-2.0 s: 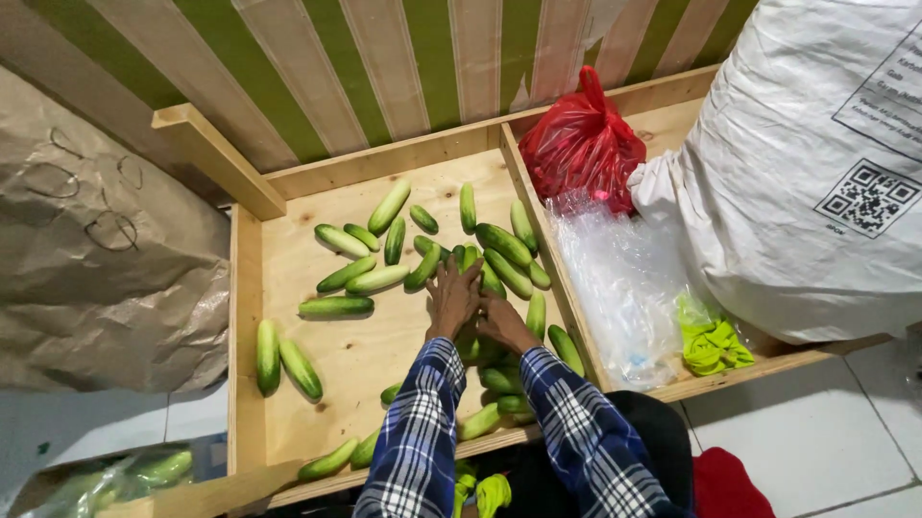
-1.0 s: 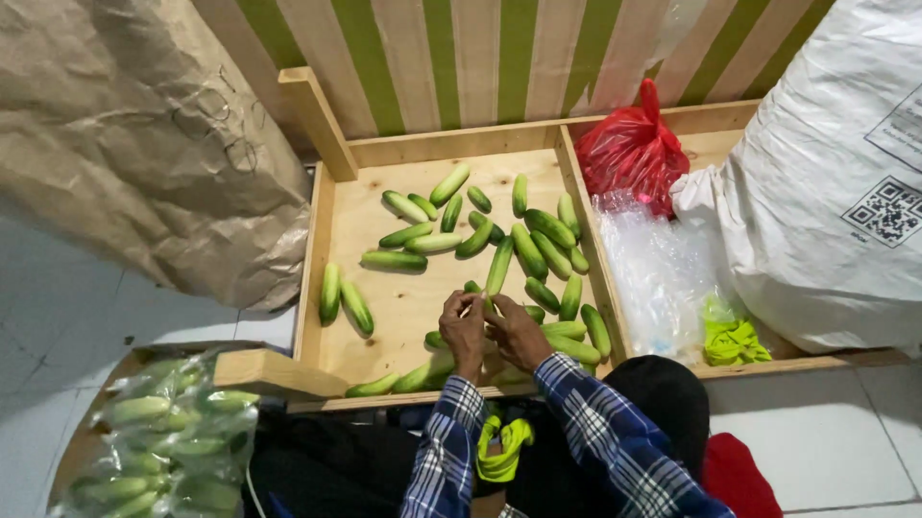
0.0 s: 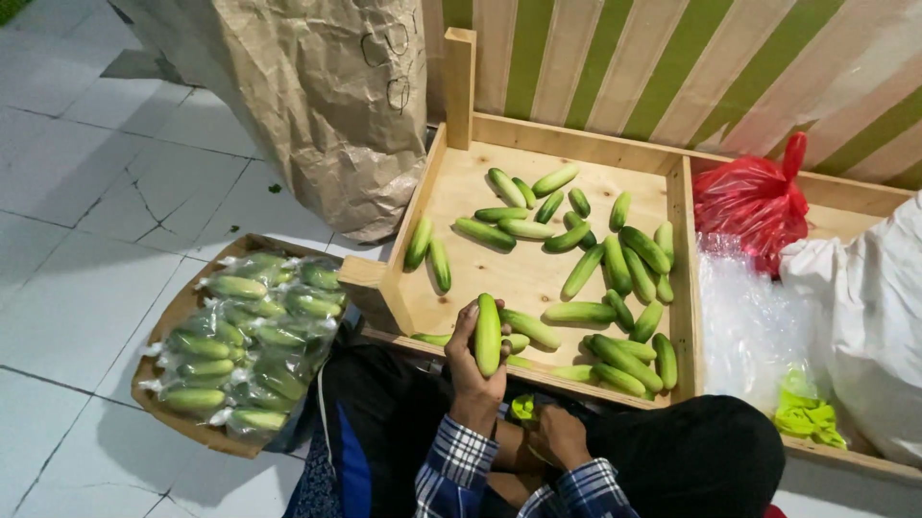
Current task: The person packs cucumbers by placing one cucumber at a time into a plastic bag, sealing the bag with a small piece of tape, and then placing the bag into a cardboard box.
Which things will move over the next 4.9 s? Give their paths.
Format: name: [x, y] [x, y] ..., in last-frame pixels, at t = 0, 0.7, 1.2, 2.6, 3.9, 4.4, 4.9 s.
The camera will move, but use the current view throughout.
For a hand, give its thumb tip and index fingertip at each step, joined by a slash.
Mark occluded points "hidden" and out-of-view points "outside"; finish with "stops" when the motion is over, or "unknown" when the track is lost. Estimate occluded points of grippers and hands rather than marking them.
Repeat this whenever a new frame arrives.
light green cucumber: [488, 334] [505, 353] [528, 375] [522, 377] [522, 371] stops
neon green wiping cloth: [524, 409] [580, 386] [550, 346] [538, 356] [538, 337] [547, 328] [542, 322]
left hand: [473, 307]/[483, 303] [493, 328]/[498, 311] [516, 333]/[523, 324] [514, 337]/[531, 318] [516, 330]/[524, 317] stops
right hand: [531, 434]/[538, 423] [581, 413]/[597, 381] [557, 369]/[555, 340] [559, 390]/[540, 350] [543, 368]/[539, 336] [558, 364]/[547, 326] [555, 348]/[542, 321]

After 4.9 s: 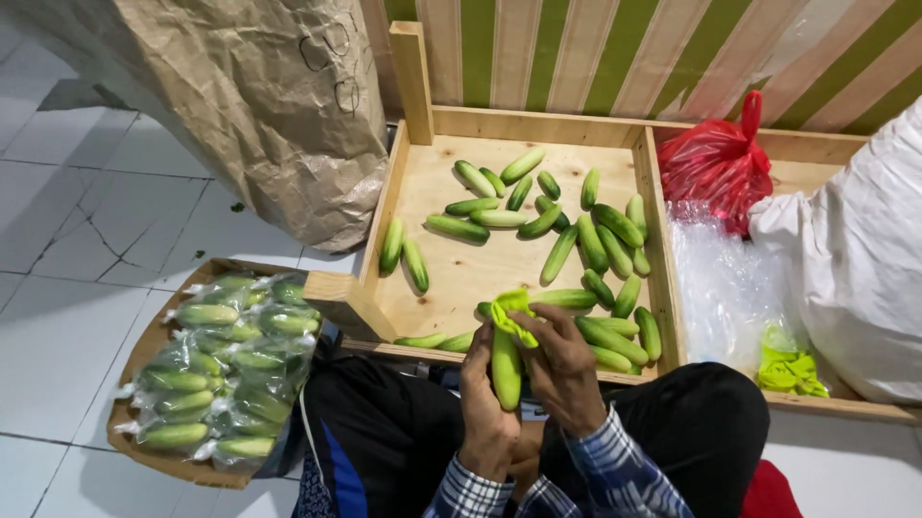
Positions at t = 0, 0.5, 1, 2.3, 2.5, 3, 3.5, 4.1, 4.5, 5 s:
light green cucumber: [506, 363] [503, 369] [499, 370] [492, 350] [490, 348] [503, 337] [521, 337] [528, 328] [541, 330] [544, 326]
neon green wiping cloth: [511, 315] [509, 324] [507, 337] [534, 347] [532, 349] [528, 402] stops
left hand: [486, 331]/[495, 315] [487, 332]/[497, 318] [485, 331]/[489, 322] [479, 340]/[490, 327] [481, 345]/[487, 327] [498, 342]/[490, 332] [513, 339]/[499, 329] [523, 325]/[519, 308] [536, 319]/[538, 310] [537, 305]/[551, 314]
right hand: [528, 339]/[512, 314] [525, 345]/[512, 323] [524, 357]/[512, 334] [537, 360]/[549, 338] [537, 362]/[541, 341] [551, 355]/[559, 337] [564, 347]/[566, 331] [551, 359]/[562, 363] [548, 361]/[561, 367] [642, 295]/[640, 301]

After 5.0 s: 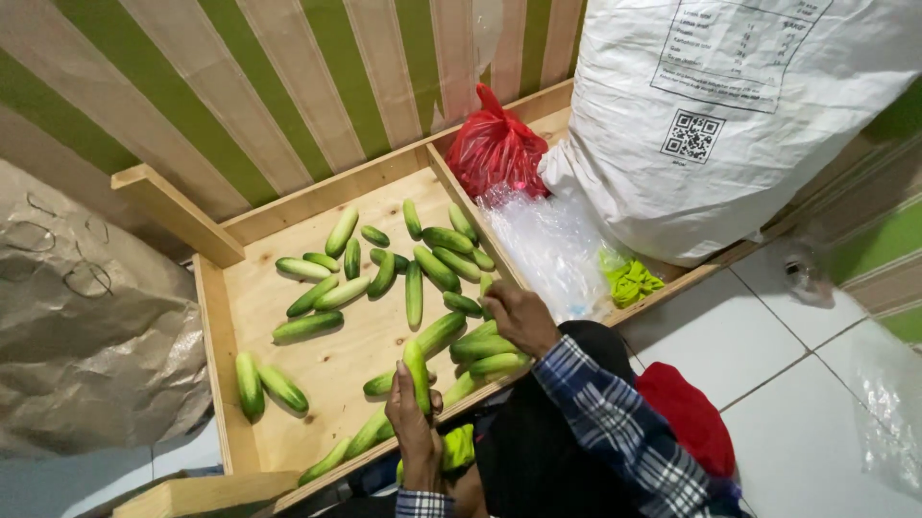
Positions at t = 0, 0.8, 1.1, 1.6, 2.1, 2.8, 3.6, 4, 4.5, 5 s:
light green cucumber: [418, 377] [423, 389] [423, 394] [422, 402] [415, 407] [392, 412] [442, 363] [426, 383] [433, 363] [421, 339]
small clear plastic bag: hidden hidden hidden [540, 246] [426, 340] [369, 365] [384, 380] [393, 366] [393, 361] [391, 379]
left hand: [399, 364]/[420, 361] [406, 377]/[423, 374] [406, 383]/[422, 380] [404, 393]/[421, 392] [391, 399]/[408, 377] [379, 412]/[375, 395] [379, 413]/[345, 417] [383, 411]/[367, 401] [393, 405]/[386, 390] [363, 376]/[359, 371]
right hand: [482, 298]/[485, 303] [543, 267]/[538, 263] [542, 269]/[538, 267] [534, 240]/[542, 224] [451, 330]/[444, 329] [408, 420]/[397, 395] [440, 367]/[433, 352] [407, 413]/[413, 377] [418, 390]/[412, 362] [430, 355]/[415, 325]

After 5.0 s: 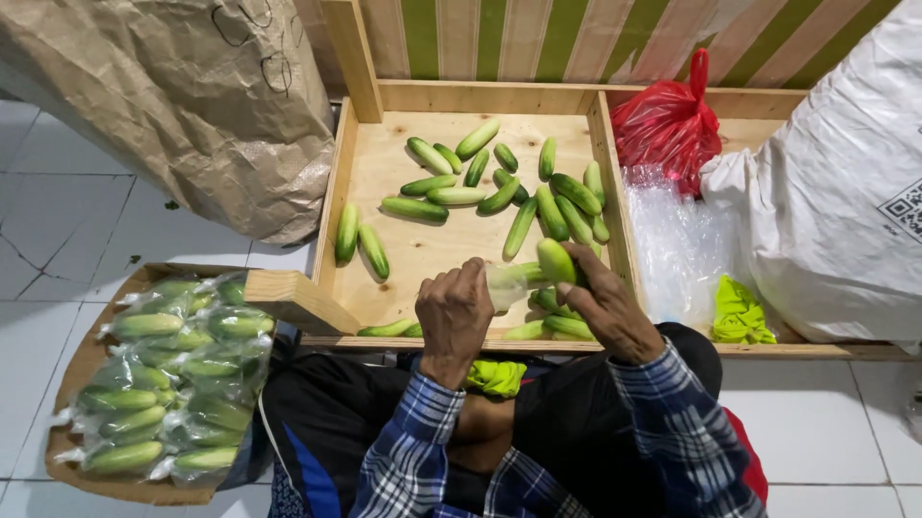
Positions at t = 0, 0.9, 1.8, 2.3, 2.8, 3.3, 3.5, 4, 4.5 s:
light green cucumber: [556, 263] [525, 287] [505, 310] [497, 310] [519, 305] [523, 323] [528, 302] [507, 319] [501, 295]
small clear plastic bag: [509, 285] [523, 283] [514, 297] [508, 294] [530, 294] [538, 305] [543, 291] [527, 299] [530, 293]
left hand: [483, 270]/[481, 264] [518, 265]/[521, 261] [496, 273]/[497, 268] [501, 268]/[514, 259] [497, 278]/[504, 273] [530, 315]/[518, 280] [524, 289]/[513, 277] [511, 263]/[511, 271] [531, 277]/[521, 280]
right hand: [562, 282]/[553, 248] [527, 294]/[528, 268] [541, 291]/[543, 292] [540, 292]/[535, 288] [571, 282]/[569, 295] [572, 279]/[569, 273] [579, 274]/[581, 234] [566, 271]/[566, 258] [558, 271]/[557, 260]

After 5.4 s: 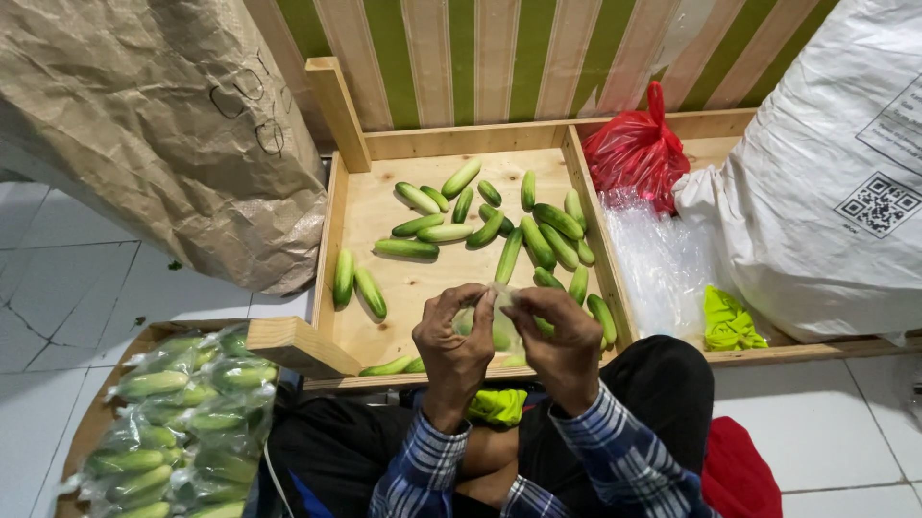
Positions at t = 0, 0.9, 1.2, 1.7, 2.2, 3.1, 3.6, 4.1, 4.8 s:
light green cucumber: [487, 329] [511, 363] [515, 345] [523, 370] [530, 349] [543, 386] [512, 381] [508, 389] [517, 412]
small clear plastic bag: [494, 319] [510, 342] [513, 328] [526, 361] [530, 335] [543, 379] [515, 375] [509, 381] [516, 406]
left hand: [489, 292]/[488, 292] [509, 319]/[497, 301] [508, 309]/[504, 301] [535, 313]/[525, 309] [527, 312]/[522, 300] [538, 334]/[520, 332] [535, 336]/[506, 316] [509, 313]/[516, 339] [493, 322]/[513, 340]
right hand: [508, 308]/[516, 295] [517, 312]/[527, 309] [521, 321]/[527, 308] [528, 320]/[532, 304] [540, 311]/[545, 307] [537, 336]/[534, 323] [517, 319]/[513, 313] [512, 305]/[507, 302] [537, 297]/[522, 307]

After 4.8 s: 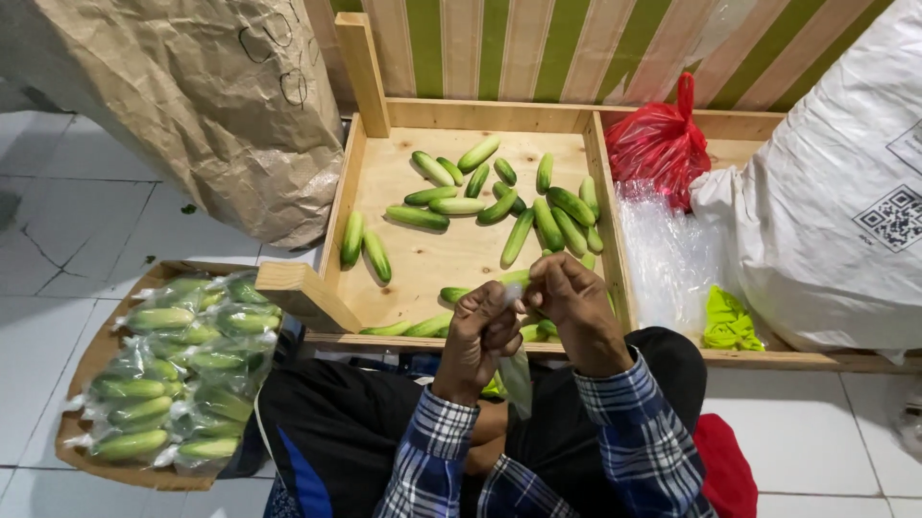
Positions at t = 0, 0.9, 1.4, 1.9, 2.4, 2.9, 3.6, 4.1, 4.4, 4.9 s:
light green cucumber: [514, 374] [500, 364] [491, 277] [455, 325] [472, 330] [491, 336] [486, 353] stops
small clear plastic bag: [514, 368] [500, 361] [491, 277] [464, 331] [476, 331] [490, 331] [486, 344] stops
left hand: [501, 286]/[518, 306] [519, 294]/[520, 316] [470, 293]/[504, 308] [475, 328]/[487, 321] [477, 321]/[478, 311] [479, 322]/[478, 315] [475, 324]/[477, 318] [478, 322]/[470, 322] [485, 327]/[481, 318] [473, 326]/[475, 321]
right hand: [547, 265]/[531, 274] [525, 297]/[521, 296] [499, 277]/[501, 268] [489, 363]/[488, 356] [485, 331]/[479, 332] [491, 313]/[501, 305] [480, 332]/[483, 313] [483, 329]/[483, 312] [493, 324]/[490, 315] [488, 329]/[486, 331]

